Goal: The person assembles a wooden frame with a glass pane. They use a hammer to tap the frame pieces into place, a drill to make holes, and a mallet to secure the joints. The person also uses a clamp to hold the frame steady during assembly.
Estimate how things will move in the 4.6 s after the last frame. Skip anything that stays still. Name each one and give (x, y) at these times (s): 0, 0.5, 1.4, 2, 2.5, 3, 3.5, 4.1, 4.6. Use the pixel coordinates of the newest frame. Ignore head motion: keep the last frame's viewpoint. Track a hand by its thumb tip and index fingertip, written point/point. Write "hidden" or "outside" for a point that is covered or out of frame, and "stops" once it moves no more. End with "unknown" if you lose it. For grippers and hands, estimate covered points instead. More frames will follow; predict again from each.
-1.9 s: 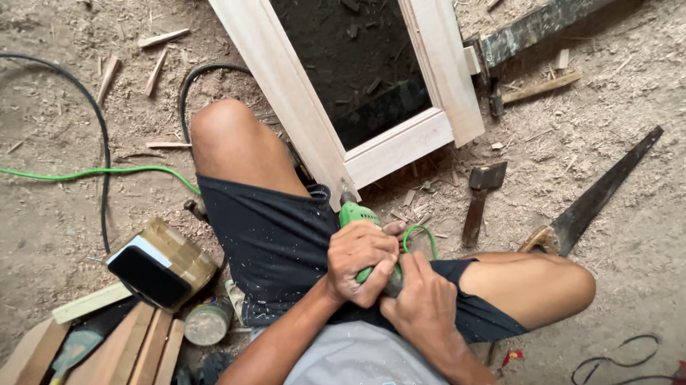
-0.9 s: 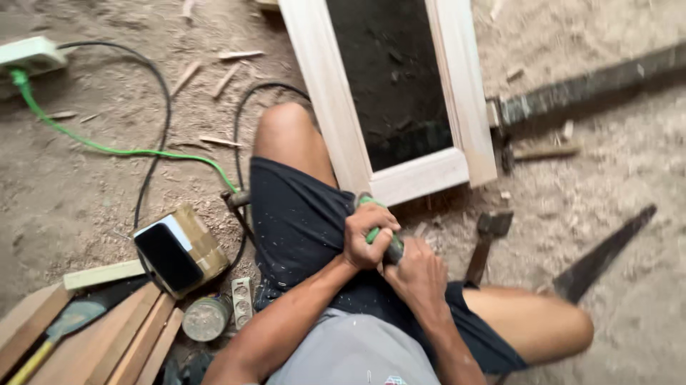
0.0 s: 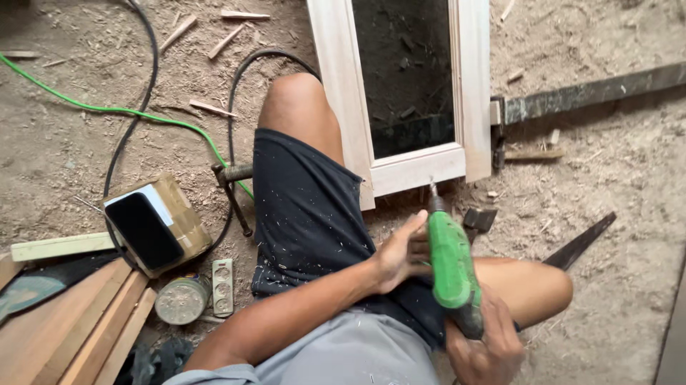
green electric drill: (452, 262) (399, 272) (394, 260) (508, 269) (469, 269) (409, 256) (395, 253) (387, 248) (383, 249)
left hand: (422, 213)/(441, 228) (383, 216)/(400, 238) (375, 210)/(393, 229) (383, 247)/(380, 212) (360, 217)/(360, 202) (383, 234)/(380, 224) (370, 236)/(373, 230) (360, 250)/(362, 240) (347, 260)/(349, 246)
right hand: (448, 315)/(456, 290) (408, 311)/(420, 287) (407, 297)/(419, 268) (487, 303)/(501, 304) (459, 308)/(476, 304) (414, 299)/(428, 278) (405, 295)/(417, 269) (394, 287)/(407, 269) (390, 283)/(404, 266)

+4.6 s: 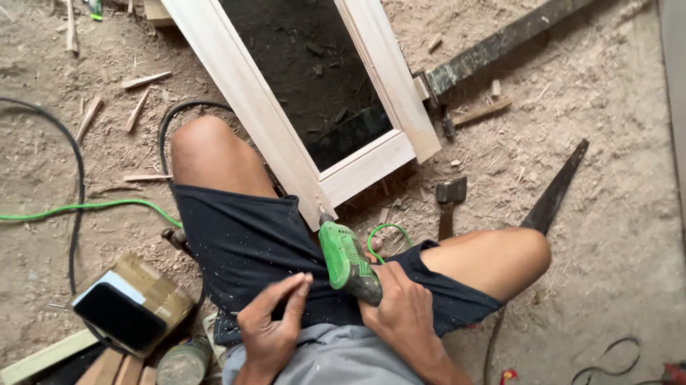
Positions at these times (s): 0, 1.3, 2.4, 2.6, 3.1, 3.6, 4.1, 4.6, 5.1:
green electric drill: (345, 259) (337, 231) (338, 231) (337, 230) (394, 247) (447, 231) (460, 187) (464, 181) (468, 174)
left hand: (304, 285)/(303, 270) (345, 240)/(353, 234) (359, 247)/(361, 249) (360, 245)/(360, 250) (364, 230)/(352, 217) (426, 174)/(436, 184) (438, 140)/(451, 150) (438, 141)/(447, 156) (497, 171)/(490, 172)
right hand: (362, 291)/(371, 269) (371, 262)/(375, 243) (375, 280)/(379, 259) (376, 285)/(378, 257) (425, 292)/(426, 242) (455, 264)/(470, 232) (481, 211)/(484, 196) (485, 205)/(489, 188) (483, 198)/(490, 189)

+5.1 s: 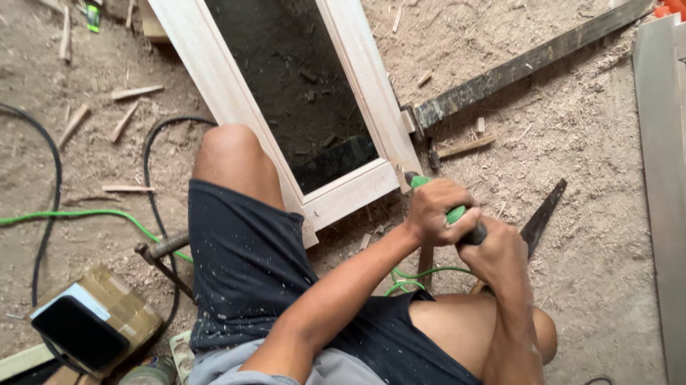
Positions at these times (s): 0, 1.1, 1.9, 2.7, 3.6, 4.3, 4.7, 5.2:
green electric drill: (448, 210) (433, 212) (437, 198) (445, 188) (481, 222) (474, 206) (468, 196) (466, 190)
left hand: (475, 211)/(469, 210) (448, 208)/(450, 201) (450, 198)/(451, 182) (463, 183)/(454, 176) (455, 190)/(455, 197) (462, 182)/(459, 181) (492, 202)/(481, 188) (488, 191)/(478, 182)
right hand: (462, 234)/(469, 226) (447, 228)/(450, 224) (442, 203)/(454, 203) (460, 209)/(461, 196) (502, 255)/(508, 235) (479, 229)/(489, 216) (475, 217)/(484, 210) (471, 206)/(484, 208)

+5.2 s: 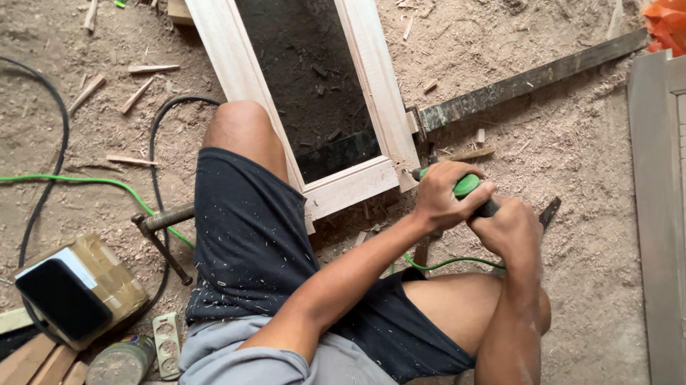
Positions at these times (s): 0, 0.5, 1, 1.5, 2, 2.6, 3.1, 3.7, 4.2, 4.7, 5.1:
green electric drill: (466, 189) (458, 189) (450, 192) (463, 195) (460, 200) (452, 191) (449, 189) (515, 211) (446, 245) (459, 343) outside
left hand: (488, 189)/(478, 181) (412, 163)/(434, 174) (414, 156)/(450, 164) (472, 164)/(475, 171) (462, 186)/(462, 184) (443, 191)/(445, 181) (441, 174)/(443, 174) (506, 192)/(495, 166) (428, 179)/(457, 204) (476, 281)/(483, 294) outside
right hand: (470, 206)/(482, 211) (476, 220)/(486, 215) (470, 219)/(477, 211) (468, 217)/(477, 211) (463, 211)/(467, 200) (445, 193)/(456, 191) (450, 195)/(452, 187) (520, 213)/(531, 197) (467, 282)/(476, 251) (438, 349)/(455, 317) outside

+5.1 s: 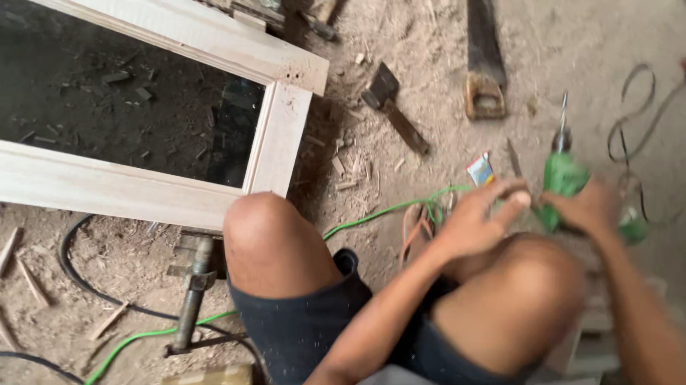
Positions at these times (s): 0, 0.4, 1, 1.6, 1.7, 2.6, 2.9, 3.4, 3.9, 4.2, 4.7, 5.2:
green electric drill: (565, 187) (477, 175) (462, 190) stops
tapered wooden peg: (109, 320) (109, 320) (109, 320) (109, 320) (109, 320) (107, 304) (66, 324) (32, 323) outside outside outside outside
tapered wooden peg: (33, 282) (33, 282) (33, 282) (33, 282) (33, 282) (33, 282) (33, 282) (11, 282) outside outside outside outside
tapered wooden peg: (9, 251) (9, 251) (9, 251) (9, 251) (9, 251) (9, 251) (9, 251) (9, 251) (9, 251) (9, 251) (9, 251) (0, 232)
left hand: (525, 200)/(524, 182) (468, 162)/(460, 150) (372, 169)/(370, 169) (328, 234)/(313, 224) (358, 257)/(353, 250) (103, 305)/(102, 298) (59, 309)/(56, 302) (14, 283)/(11, 282) outside outside outside outside
right hand: (539, 198)/(586, 176) (464, 180)/(478, 185) (401, 141)/(403, 132) (318, 169)/(315, 158) (318, 174)/(316, 164) (380, 166)/(375, 161) (379, 175)/(377, 169) (384, 192)/(384, 186) (388, 188)/(386, 184) (394, 186)/(392, 181) (400, 189)/(397, 184) (403, 193)/(401, 187)

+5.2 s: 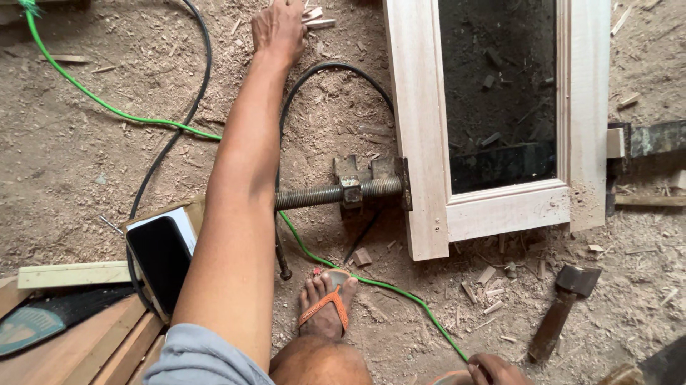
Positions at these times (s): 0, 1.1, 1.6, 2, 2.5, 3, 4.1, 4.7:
hatchet with wooden handle: (564, 304) (564, 304) (564, 304) (557, 297) (569, 296) (522, 292) (467, 317) (467, 351)
tapered wooden peg: (311, 14) (418, 211) (426, 196) (433, 182) (430, 123) (422, 118) (430, 139) (473, 151)
tapered wooden peg: (311, 15) (422, 211) (429, 195) (436, 181) (430, 115) (419, 113) (430, 140) (465, 146)
tapered wooden peg: (309, 11) (418, 212) (449, 236) (430, 182) (429, 123) (423, 116) (432, 137) (469, 150)
tapered wooden peg: (317, 24) (422, 206) (439, 235) (443, 226) stops
left hand: (293, 9)/(297, 4) (410, 200)/(399, 208) (451, 222)/(434, 217) (430, 177)/(420, 178) (406, 120)/(413, 124) (408, 112)/(408, 118) (430, 135)/(423, 137) (462, 144)/(449, 155)
right hand: (469, 364)/(470, 357) (511, 346)/(511, 343) (540, 323)/(541, 315) (544, 293)/(565, 296) (546, 275)/(543, 275) (477, 287)/(483, 294) (447, 310)/(446, 289) (442, 342)/(454, 351)

